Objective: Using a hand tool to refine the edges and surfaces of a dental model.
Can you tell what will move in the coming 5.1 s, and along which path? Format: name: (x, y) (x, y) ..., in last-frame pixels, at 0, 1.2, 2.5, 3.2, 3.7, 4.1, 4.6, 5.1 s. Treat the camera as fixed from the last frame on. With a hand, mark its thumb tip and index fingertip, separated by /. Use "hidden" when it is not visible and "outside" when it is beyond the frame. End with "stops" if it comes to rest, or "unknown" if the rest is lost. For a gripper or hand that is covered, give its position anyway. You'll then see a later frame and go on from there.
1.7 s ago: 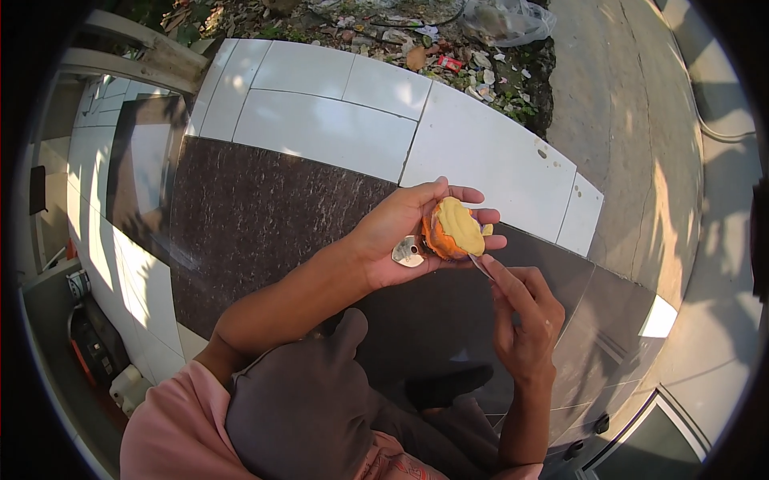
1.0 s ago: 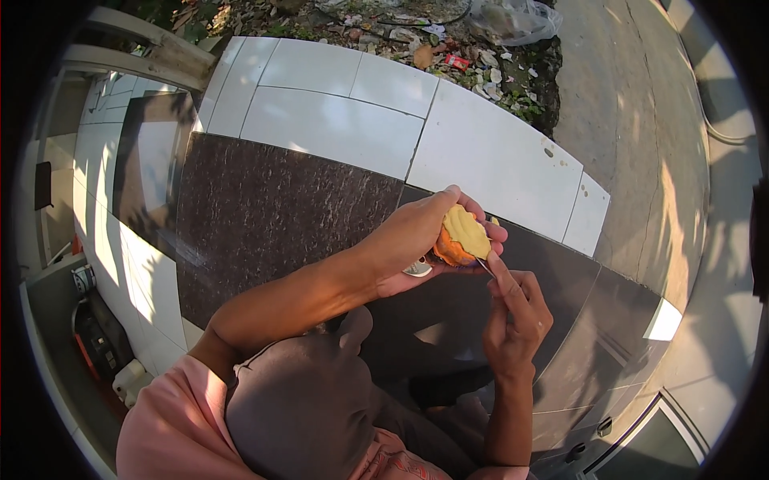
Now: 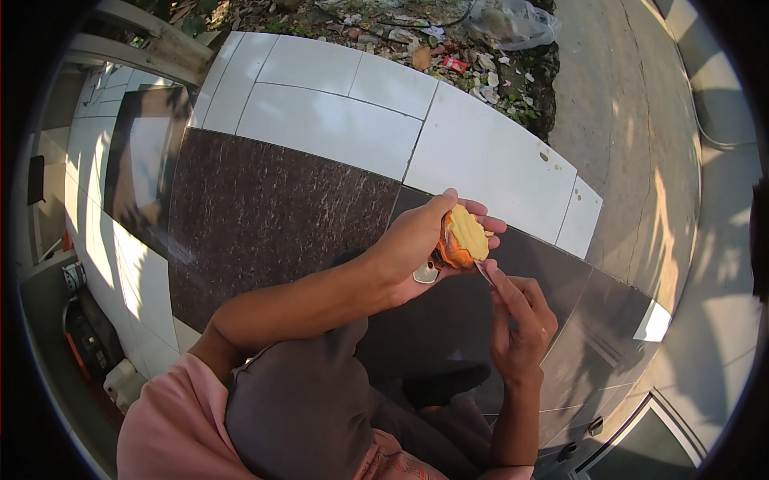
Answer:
yellow upper dental cast: (467, 233) (461, 211) (455, 209) (448, 206) (449, 205) (450, 200) (458, 196) (463, 209)
orange and purple impression tray with metal handle: (448, 253) (448, 236) (439, 218) (437, 217) (444, 189) (438, 213) (442, 211) (443, 227)
flat metal carving blade: (485, 274) (484, 272) (456, 240) (453, 233) (451, 231) (450, 238) (505, 260) (497, 254)
left hand: (449, 193)/(484, 212) (434, 170)/(482, 193) (433, 173)/(470, 194) (425, 169)/(464, 193) (433, 185)/(458, 190) (430, 182)/(460, 185) (429, 160)/(472, 176) (438, 174)/(478, 189)
right hand: (498, 290)/(494, 265) (481, 289)/(485, 261) (453, 267)/(463, 235) (458, 262)/(463, 227) (461, 266)/(461, 228) (445, 260)/(457, 223) (493, 276)/(493, 251) (499, 261)/(504, 258)

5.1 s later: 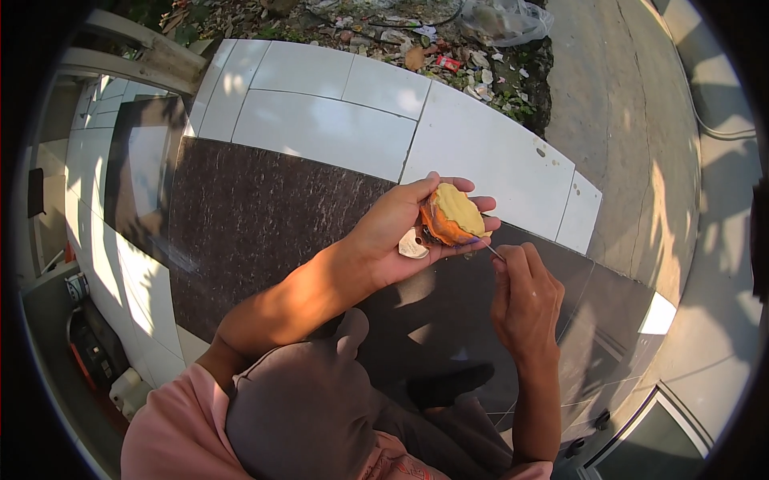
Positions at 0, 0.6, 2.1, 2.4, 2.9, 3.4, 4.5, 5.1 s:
yellow upper dental cast: (459, 209) (463, 224) (459, 218) (461, 215) (455, 212) (457, 210) (448, 208) (446, 197)
orange and purple impression tray with metal handle: (440, 228) (445, 244) (442, 243) (447, 241) (443, 238) (443, 225) (436, 225) (433, 211)
flat metal carving blade: (495, 253) (488, 258) (474, 253) (477, 253) (470, 251) (459, 242) (444, 239) (444, 235)
left hand: (432, 174)/(473, 189) (443, 181)/(478, 210) (432, 172)/(471, 198) (428, 169)/(473, 197) (426, 169)/(468, 193) (430, 164)/(468, 189) (422, 171)/(469, 186) (418, 170)/(464, 179)
right hand: (497, 261)/(502, 258) (495, 262)/(496, 262) (488, 260)/(486, 253) (474, 260)/(478, 251) (461, 261)/(462, 257) (471, 269)/(468, 236) (450, 261)/(453, 230) (443, 251)/(453, 217)

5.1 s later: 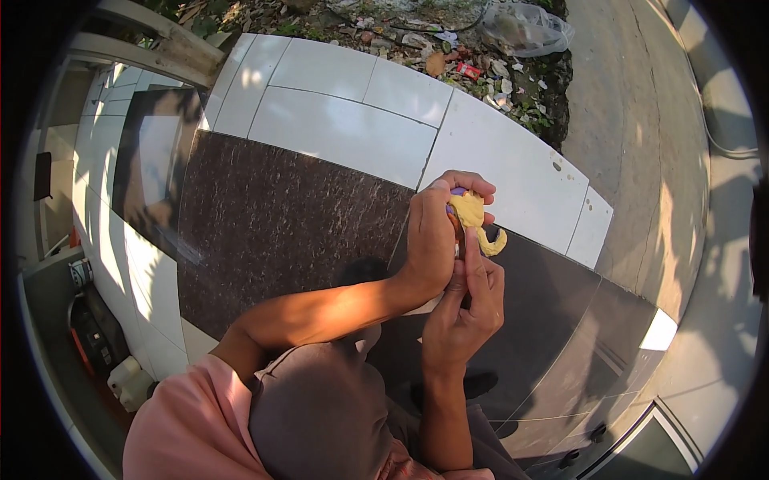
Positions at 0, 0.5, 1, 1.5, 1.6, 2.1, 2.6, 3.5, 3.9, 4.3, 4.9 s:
yellow upper dental cast: (467, 210) (475, 222) (480, 239) (483, 242) (482, 246) (485, 250) (491, 256) (492, 267) (497, 270) (510, 262) (512, 269)
orange and purple impression tray with metal handle: (454, 223) (455, 243) (465, 261) (465, 264) (465, 268) (466, 274) (471, 281) (469, 285) (476, 287) (483, 273) (403, 220)
flat metal carving blade: (464, 247) (500, 264) (501, 272) (508, 281) (510, 284) (509, 286) (516, 292) (531, 295) (520, 290) (535, 294) (500, 318)
left hand: (442, 181)/(486, 193) (458, 189)/(491, 212) (463, 201)/(495, 227) (468, 207)/(500, 234) (470, 209)/(500, 238) (470, 215)/(503, 242) (480, 215)/(507, 248) (479, 209)/(511, 246) (488, 206)/(518, 249) (492, 212)/(508, 249) (410, 208)/(403, 206)
right hand: (461, 263)/(474, 230) (509, 271)/(510, 262) (500, 278)/(504, 271) (504, 284)/(507, 285) (510, 285)/(513, 286) (501, 289)/(499, 289) (515, 288)/(514, 291) (499, 301)/(535, 246) (489, 299)/(507, 251) (509, 287)/(519, 254) (541, 277)/(512, 268)

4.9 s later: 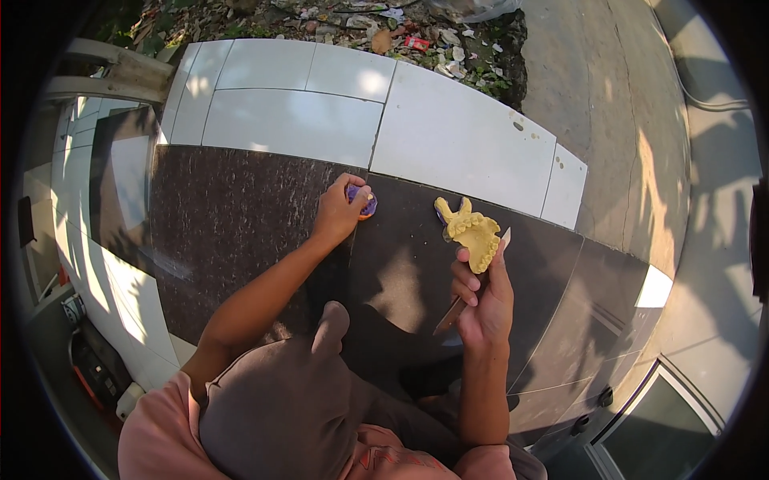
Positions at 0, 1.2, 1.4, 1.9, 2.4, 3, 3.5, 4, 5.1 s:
yellow upper dental cast: (476, 238) (462, 256) (464, 254) (464, 255) (464, 248) (463, 246) (464, 244) (461, 249) (455, 237)
orange and purple impression tray with metal handle: (362, 202) (354, 184) stops
flat metal carving blade: (469, 292) (465, 303) (469, 304) (470, 301) (510, 276) (509, 275) (508, 272) (500, 267) (498, 272)
left hand: (368, 188)/(362, 187) (445, 231)/(462, 225) (445, 231)/(461, 225) (441, 238)/(459, 225) (431, 249)/(465, 222) (423, 250)/(465, 223) (426, 256)/(467, 224) (433, 251)/(459, 227) (413, 226)/(446, 200)
right hand: (509, 243)/(476, 237) (503, 251)/(464, 243) (509, 255)/(472, 244) (507, 260)/(474, 242) (496, 265)/(485, 236) (494, 265)/(483, 234) (496, 260)/(482, 231) (487, 264)/(472, 238) (458, 265)/(470, 227)

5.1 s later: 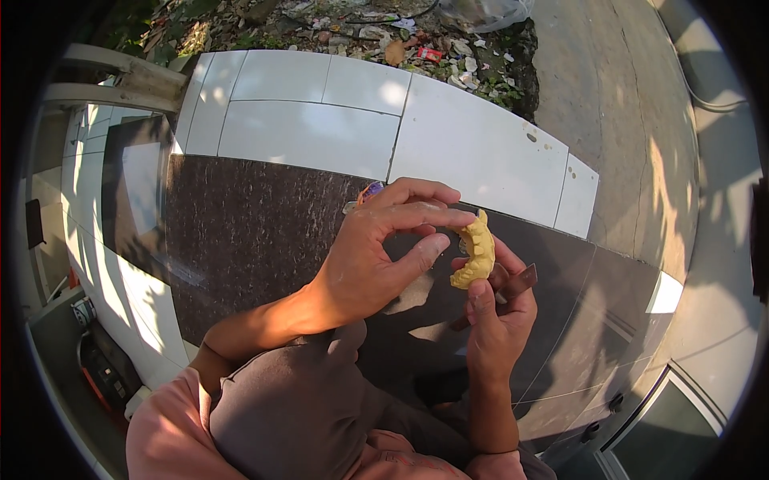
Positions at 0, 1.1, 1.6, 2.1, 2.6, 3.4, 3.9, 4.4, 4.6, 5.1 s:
yellow upper dental cast: (476, 253) (461, 247) (412, 246) stops
flat metal carving blade: (514, 284) (476, 274) (455, 269) (491, 225) (473, 237) (422, 268) (416, 265) (413, 258) (430, 256) (416, 239)
purple impression tray with yellow horseshoe cast: (482, 216) (482, 216) (482, 216) (472, 228) (417, 275) (395, 249) (372, 230) (368, 217) (364, 214) (357, 217)
left hand: (435, 242)/(467, 217) (443, 251)/(461, 228) (413, 260)/(418, 236) (392, 216)/(393, 204) (428, 223)/(453, 262) (396, 209)/(408, 216) (383, 186)/(396, 190) (378, 187)/(398, 186) (358, 179)/(391, 176) (359, 178)/(394, 175)
right hand: (477, 278)/(487, 241) (433, 274)/(478, 232) (431, 267)/(451, 249) (474, 218)/(486, 227) (430, 284)/(433, 253) (426, 285)/(419, 260) (418, 280)/(415, 253) (411, 271)/(411, 247) (426, 270)/(419, 252) (422, 251)/(427, 251)

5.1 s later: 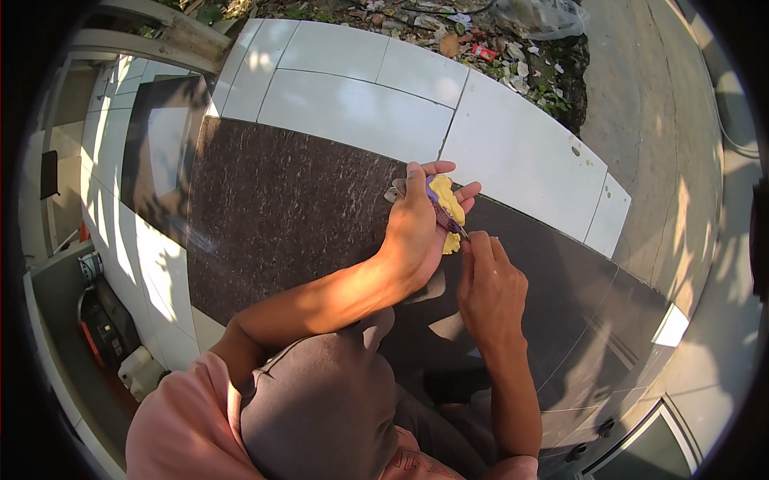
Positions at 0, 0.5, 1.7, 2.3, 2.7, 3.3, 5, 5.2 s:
flat metal carving blade: (464, 234) (461, 226) (473, 227) (488, 234) (485, 231) (478, 234) (517, 251) (517, 250)
purple impression tray with yellow horseshoe cast: (445, 203) (445, 202) (462, 201) (466, 189) (465, 198) (468, 202) (494, 209) (501, 222)
left hand: (416, 164)/(450, 167) (420, 170)/(444, 171) (431, 179)/(459, 166) (440, 185)/(460, 147) (449, 156)/(464, 152) (441, 173)/(463, 178) (493, 233)/(498, 189) (495, 245)/(507, 199)
right hand: (468, 247)/(474, 248) (458, 235)/(463, 240) (469, 231)/(464, 238) (492, 250)/(491, 232) (497, 243)/(494, 226) (471, 241)/(472, 245) (518, 269)/(525, 238) (518, 264)/(520, 232)

